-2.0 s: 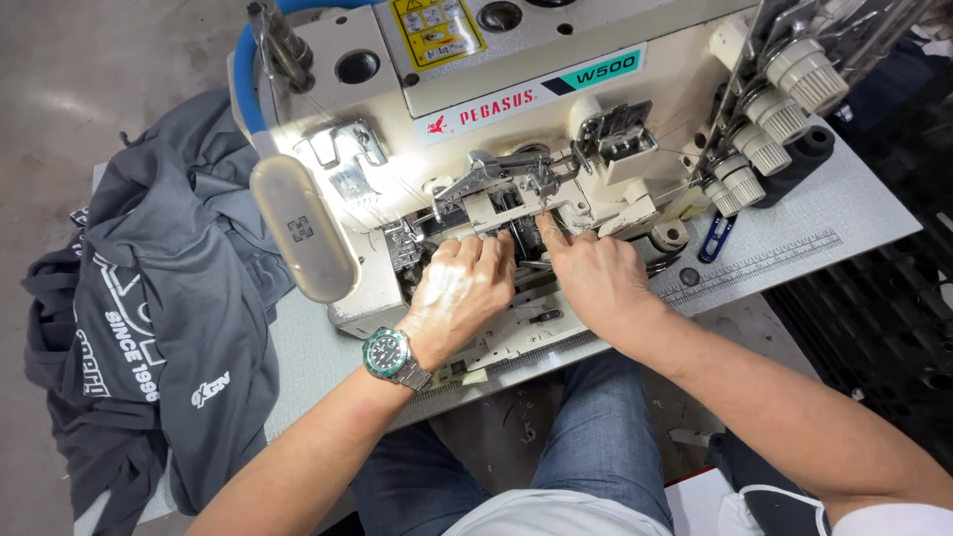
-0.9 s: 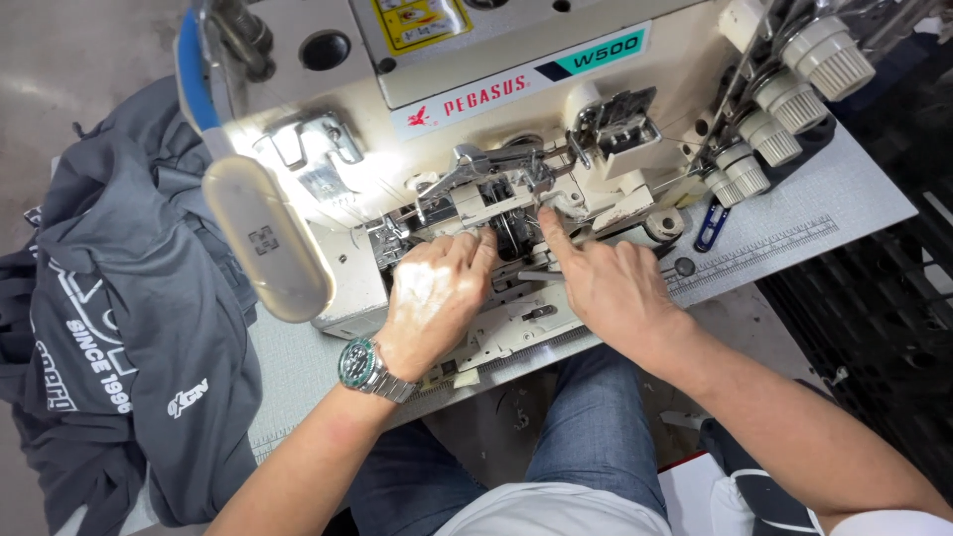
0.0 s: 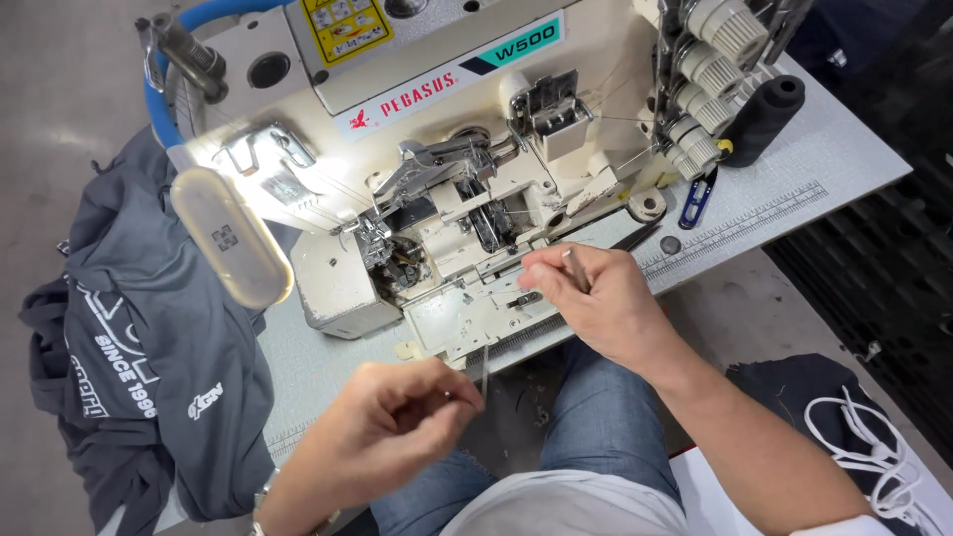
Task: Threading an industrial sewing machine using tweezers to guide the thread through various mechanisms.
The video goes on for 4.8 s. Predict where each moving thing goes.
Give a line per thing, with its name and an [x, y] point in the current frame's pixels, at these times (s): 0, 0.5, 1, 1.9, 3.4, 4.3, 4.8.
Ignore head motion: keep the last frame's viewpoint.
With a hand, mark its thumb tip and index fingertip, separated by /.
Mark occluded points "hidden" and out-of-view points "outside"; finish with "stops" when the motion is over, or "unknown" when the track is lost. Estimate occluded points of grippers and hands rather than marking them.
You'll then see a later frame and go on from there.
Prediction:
metal tweezers: [575, 271] [612, 331] [743, 309] [696, 294] [689, 369] [570, 408] [672, 335]
blue thread snips: [695, 199] [695, 199] [695, 199] [695, 199] [630, 346] [529, 310] [683, 271]
thin white thread: [485, 368] [545, 341] [617, 313] [556, 274] [546, 270] [534, 263] [533, 264]
left hand: [463, 409]/[474, 423] [530, 361]/[557, 318] [540, 303]/[544, 304] [536, 286]/[542, 277] [536, 277]/[532, 284] [519, 273]/[522, 271] [523, 265]/[529, 270]
right hand: [535, 275]/[522, 281] [565, 357]/[546, 374] [705, 327]/[683, 344] [704, 296]/[679, 279] [652, 373]/[628, 345] [558, 280]/[533, 317] [695, 263]/[681, 261]

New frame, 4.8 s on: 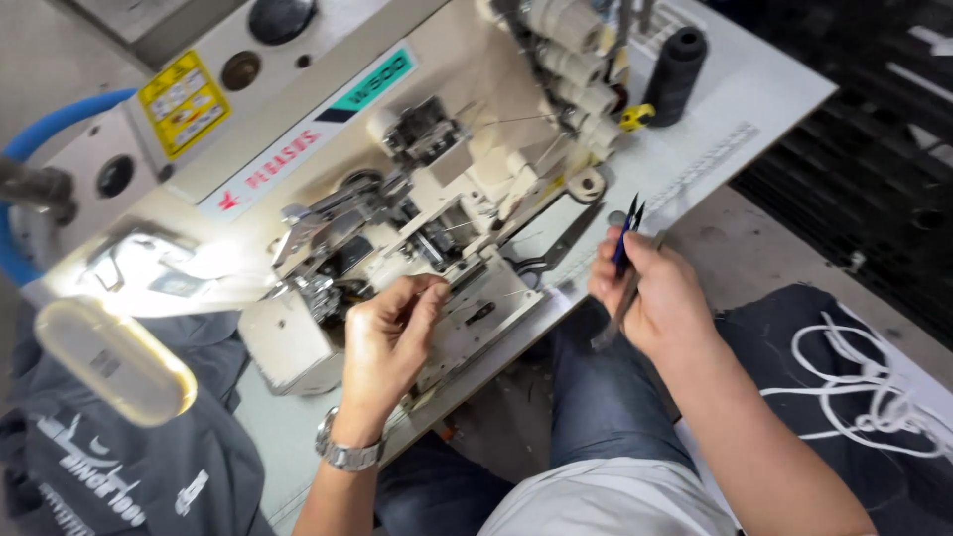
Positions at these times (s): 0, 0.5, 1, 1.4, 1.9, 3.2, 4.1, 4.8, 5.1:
metal tweezers: [621, 310] [649, 253] [660, 303] [573, 269] [486, 295] [455, 297] [488, 302] [461, 286] [451, 282]
blue thread snips: [625, 240] [621, 167] stops
thin white thread: [453, 281] [466, 272] [472, 276] [493, 285] [473, 285] [424, 271] [465, 245] [463, 233] [462, 226]
left hand: [442, 285]/[451, 287] [458, 270]/[466, 279] [456, 266]/[467, 273] [476, 285]/[487, 296] [465, 270]/[475, 279] [415, 263]/[430, 261] [452, 258]/[449, 245] [457, 248]/[465, 251] [464, 241]/[462, 242]
right hand: [626, 234]/[613, 234] [631, 191]/[634, 192] [693, 204]/[621, 230] [607, 227]/[549, 242] [527, 318]/[498, 302] [469, 293]/[458, 310] [472, 260]/[461, 283] [462, 255]/[453, 270] [454, 255]/[454, 272]

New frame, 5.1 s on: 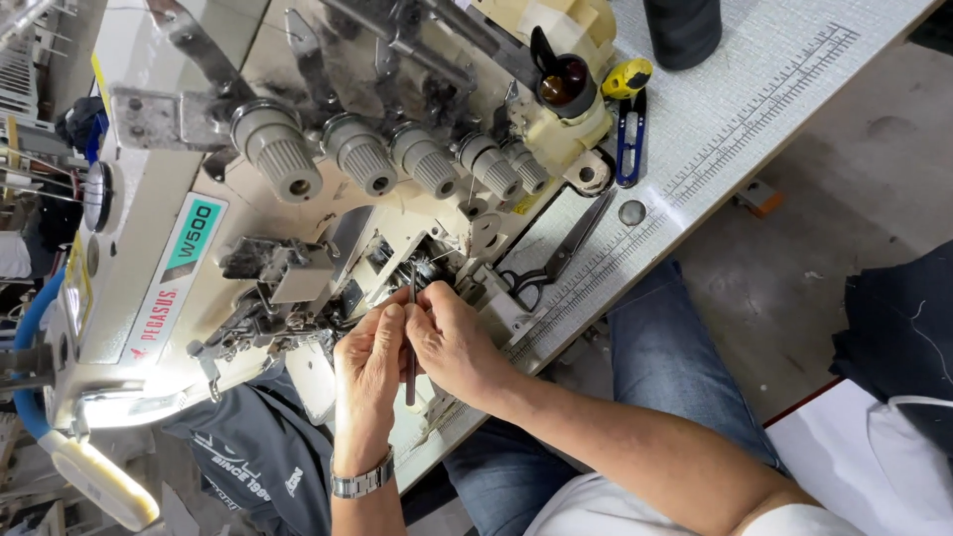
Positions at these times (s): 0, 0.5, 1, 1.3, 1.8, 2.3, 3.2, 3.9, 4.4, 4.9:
left hand: [395, 309]/[416, 294] [394, 308]/[421, 325] [389, 311]/[413, 297] [390, 312]/[415, 299] [389, 314]/[409, 294] [389, 314]/[413, 328] [396, 306]/[406, 288] [408, 301]/[427, 307] [406, 305]/[424, 300] [401, 307]/[425, 317]
right hand: [410, 308]/[416, 323] [409, 309]/[419, 322] [409, 313]/[418, 327] [411, 313]/[421, 326] [408, 312]/[422, 328] [407, 311]/[419, 328] [388, 317]/[394, 335] [420, 305]/[435, 324] [405, 306]/[422, 326] [403, 304]/[419, 324]

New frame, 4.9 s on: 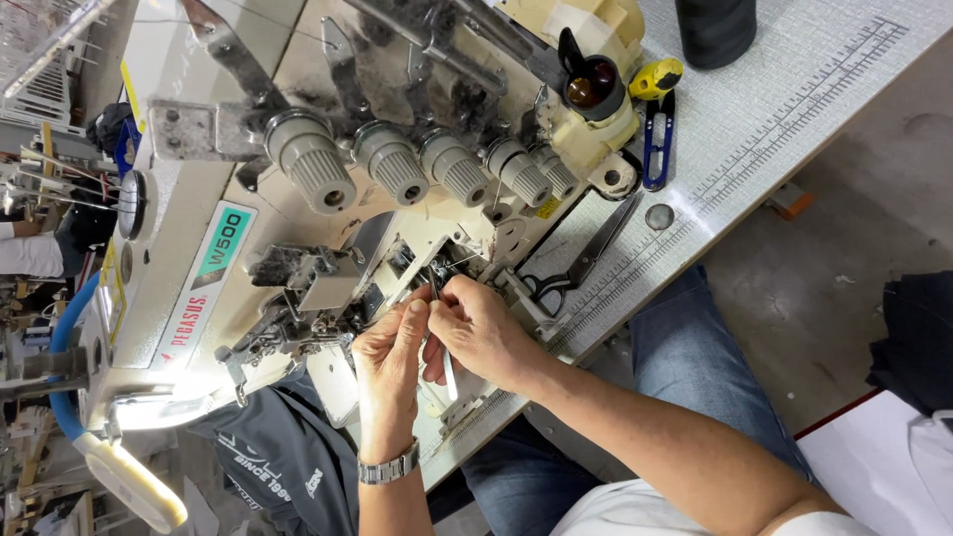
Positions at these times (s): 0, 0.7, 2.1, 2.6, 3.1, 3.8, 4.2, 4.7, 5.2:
metal tweezers: [442, 341] [449, 371] [426, 394] [432, 386] [434, 360] [429, 363] stops
thin white thread: [429, 280] [419, 293] [398, 315] [409, 311] [431, 292] [439, 290] [440, 292] [434, 295] [432, 296]
left hand: [421, 308]/[444, 318] [398, 311]/[415, 296] [395, 314]/[404, 307] [378, 315]/[410, 307] [417, 318]/[430, 312] [420, 318]/[432, 303] [417, 322]/[427, 307] stops
right hand: [423, 305]/[439, 325] [418, 336]/[422, 358] [399, 361]/[406, 379] [408, 347]/[412, 368] [419, 320]/[420, 340] [431, 318]/[442, 330] stops

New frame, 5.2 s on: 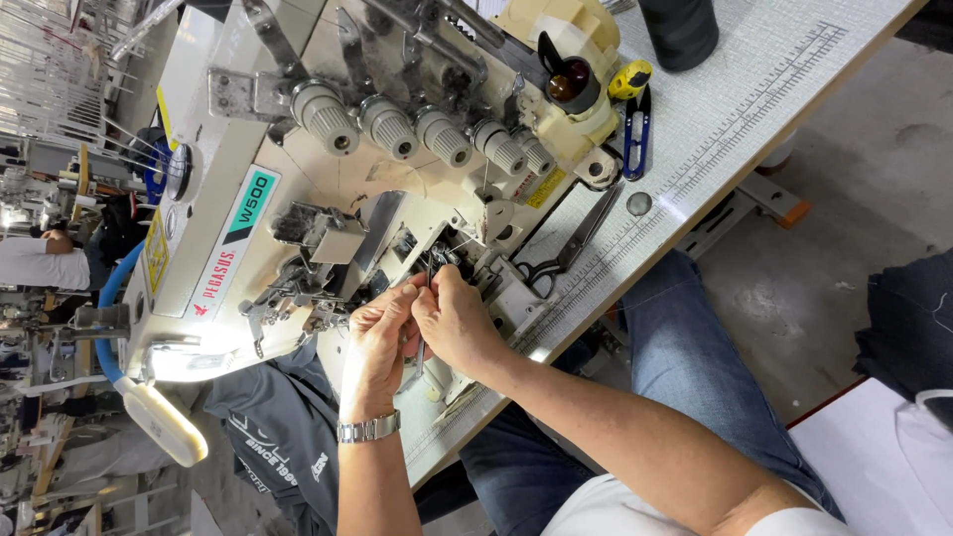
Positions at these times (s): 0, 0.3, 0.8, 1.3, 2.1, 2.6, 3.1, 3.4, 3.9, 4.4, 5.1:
metal tweezers: [421, 331] [422, 331] [425, 324] [425, 320] [427, 318] [439, 316] stops

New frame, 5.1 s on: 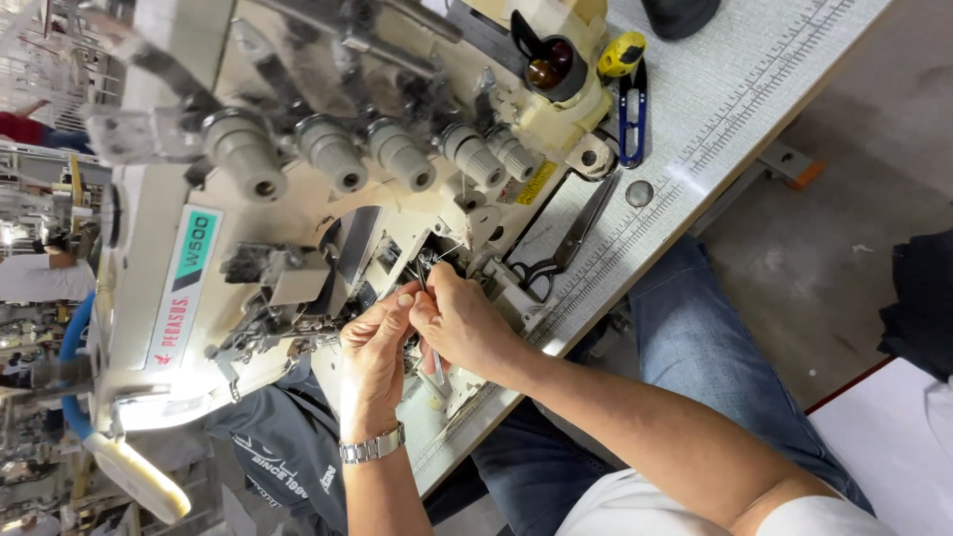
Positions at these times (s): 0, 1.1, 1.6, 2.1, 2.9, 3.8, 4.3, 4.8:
metal tweezers: [432, 337] [442, 347] [477, 376] [491, 387] [464, 342] [430, 347] stops
thin white thread: [418, 274] [420, 266] [422, 293] [435, 287] [440, 275] [399, 286] [393, 294] [395, 293]
left hand: [407, 301]/[410, 286] [419, 302]/[422, 268] [414, 308]/[408, 295] [419, 305]/[421, 300] [435, 303]/[437, 285] [400, 290]/[410, 276] [395, 291]/[407, 282] [395, 291]/[404, 283]
right hand: [418, 302]/[425, 313] [421, 321]/[432, 338] [449, 335]/[456, 355] [454, 350]/[474, 365] [437, 299]/[444, 317] [401, 318]/[408, 335] [398, 330]/[410, 348] [401, 326]/[410, 343]

